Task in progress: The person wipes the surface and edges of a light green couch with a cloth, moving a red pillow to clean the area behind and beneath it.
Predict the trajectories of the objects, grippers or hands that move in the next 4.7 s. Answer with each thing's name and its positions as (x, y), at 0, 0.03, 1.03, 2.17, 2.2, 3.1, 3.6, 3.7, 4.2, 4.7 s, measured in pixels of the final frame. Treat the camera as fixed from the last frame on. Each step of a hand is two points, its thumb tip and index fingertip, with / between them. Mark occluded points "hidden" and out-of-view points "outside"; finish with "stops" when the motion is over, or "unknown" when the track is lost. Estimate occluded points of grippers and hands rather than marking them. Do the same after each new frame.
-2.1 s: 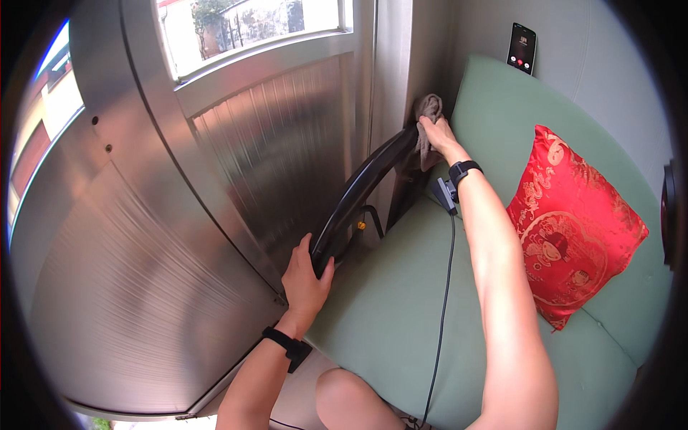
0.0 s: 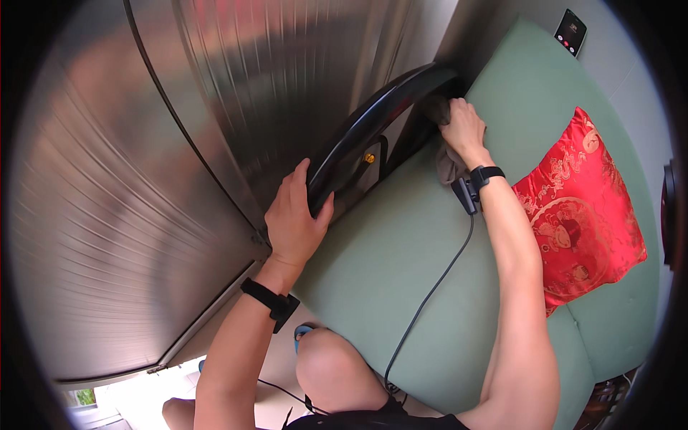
gray-brown cloth: (440, 134) (438, 132) (410, 134) (409, 158) (406, 158) (365, 194) (327, 238) (321, 241) (305, 304) (418, 229)
left hand: (326, 194)/(305, 159) (327, 194)/(306, 159) (331, 196)/(310, 160) (333, 192)/(311, 158) (334, 192)/(312, 158) (173, 328)/(168, 311) (146, 343)/(146, 327) (144, 347)/(144, 331) (151, 340)/(153, 326) (150, 336)/(153, 322)
right hand: (446, 121)/(451, 105) (446, 118)/(449, 103) (423, 135)/(422, 124) (415, 167)/(415, 147) (415, 169)/(413, 149) (377, 208)/(366, 182) (343, 254)/(325, 226) (341, 260)/(322, 230) (343, 319)/(307, 308) (418, 238)/(427, 188)

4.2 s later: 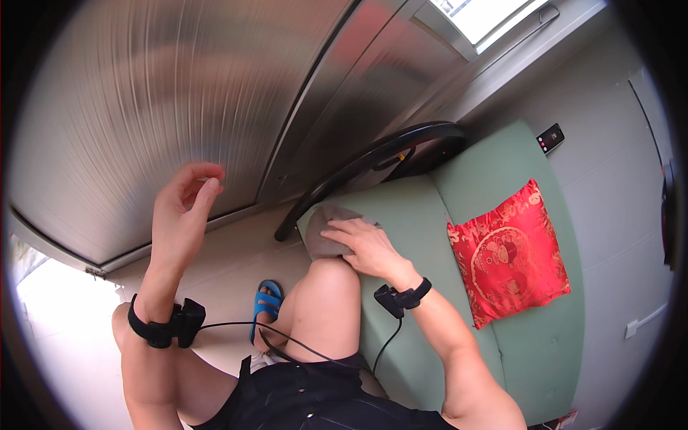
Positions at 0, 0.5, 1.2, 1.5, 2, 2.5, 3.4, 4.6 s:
gray-brown cloth: (326, 231) (408, 217) (368, 226) (343, 228) (425, 198) (430, 195) (411, 191) (410, 223)
left hand: (213, 181)/(217, 173) (206, 181)/(210, 174) (236, 182)/(240, 176) unknown
right hand: (350, 253)/(328, 232) (409, 220)/(421, 193) (370, 246)/(371, 209) (363, 245)/(345, 221) (431, 204)/(429, 185) (431, 195)/(436, 183) (415, 192)/(412, 172) (410, 227)/(417, 206)

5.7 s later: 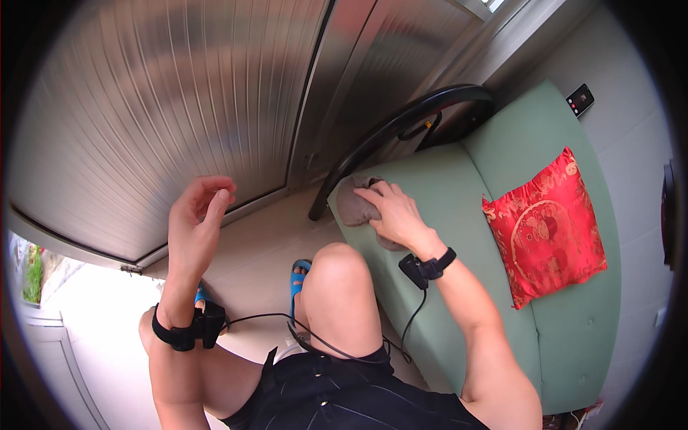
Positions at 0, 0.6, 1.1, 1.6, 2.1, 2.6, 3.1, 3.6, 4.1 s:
gray-brown cloth: (358, 206) (429, 265) (421, 252) (395, 206) stops
left hand: (224, 192)/(228, 184) (261, 199)/(265, 190) (269, 200)/(275, 190) (267, 200)/(274, 190) (345, 204)/(346, 199) (384, 154)/(427, 102) (429, 242)/(461, 205) (408, 313)/(429, 302) (410, 289)/(440, 275)
right hand: (377, 217)/(360, 191) (435, 279)/(436, 251) (430, 261)/(431, 233) (450, 198)/(456, 182) (466, 261)/(480, 248) unknown

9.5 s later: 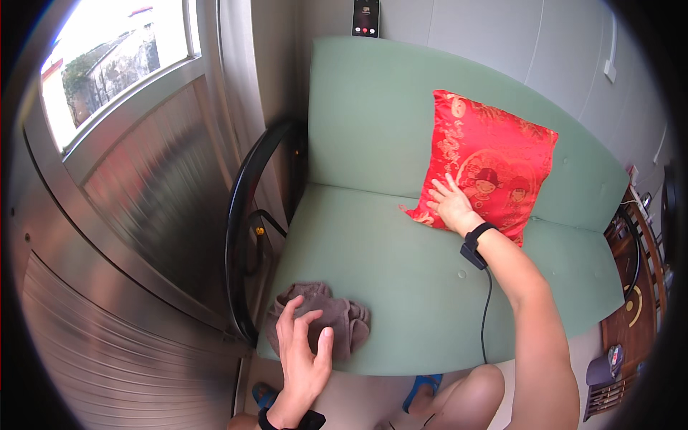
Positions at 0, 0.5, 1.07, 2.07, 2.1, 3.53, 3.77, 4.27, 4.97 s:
gray-brown cloth: (326, 320) (326, 320) (329, 313) (471, 249) stops
red embroidered pillow: (486, 170) (535, 201) stops
left hand: (331, 332)/(319, 316) (323, 332)/(314, 316) (272, 291)/(240, 261) (265, 288)/(236, 259) (263, 289)/(234, 261) (271, 289)/(230, 267) stops
right hand: (441, 213)/(431, 203) (442, 248)/(441, 224) (372, 320)/(335, 314) (477, 253)/(466, 250) (476, 245)/(466, 243) (462, 210)/(469, 207) (466, 208)/(470, 208) (462, 209)/(460, 210) (459, 207)/(460, 208)

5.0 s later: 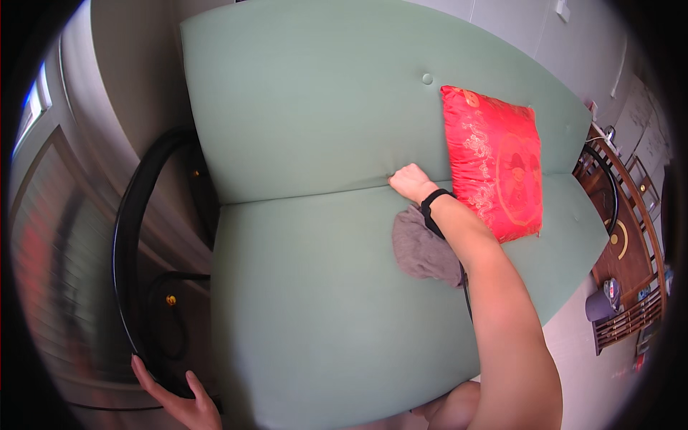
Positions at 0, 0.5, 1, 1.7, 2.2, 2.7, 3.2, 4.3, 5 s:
gray-brown cloth: (424, 247) (424, 247) (424, 247) (424, 247) (424, 247) (424, 247) (424, 247) (405, 230) (406, 298)
left hand: (186, 371)/(135, 358) (186, 367)/(136, 356) (178, 373)/(134, 357) (178, 372)/(133, 358) (177, 364)/(136, 351) (175, 360)/(134, 347) (174, 360)/(133, 347) (173, 363)/(133, 352) (182, 357)/(137, 346)
right hand: (401, 183)/(402, 185) (398, 184)/(401, 184) (398, 185)/(398, 187) (389, 185)/(394, 191) (436, 206)/(426, 217) (537, 345)/(539, 351) (464, 286)/(454, 242) (409, 233)/(391, 215) (402, 287)/(395, 233)

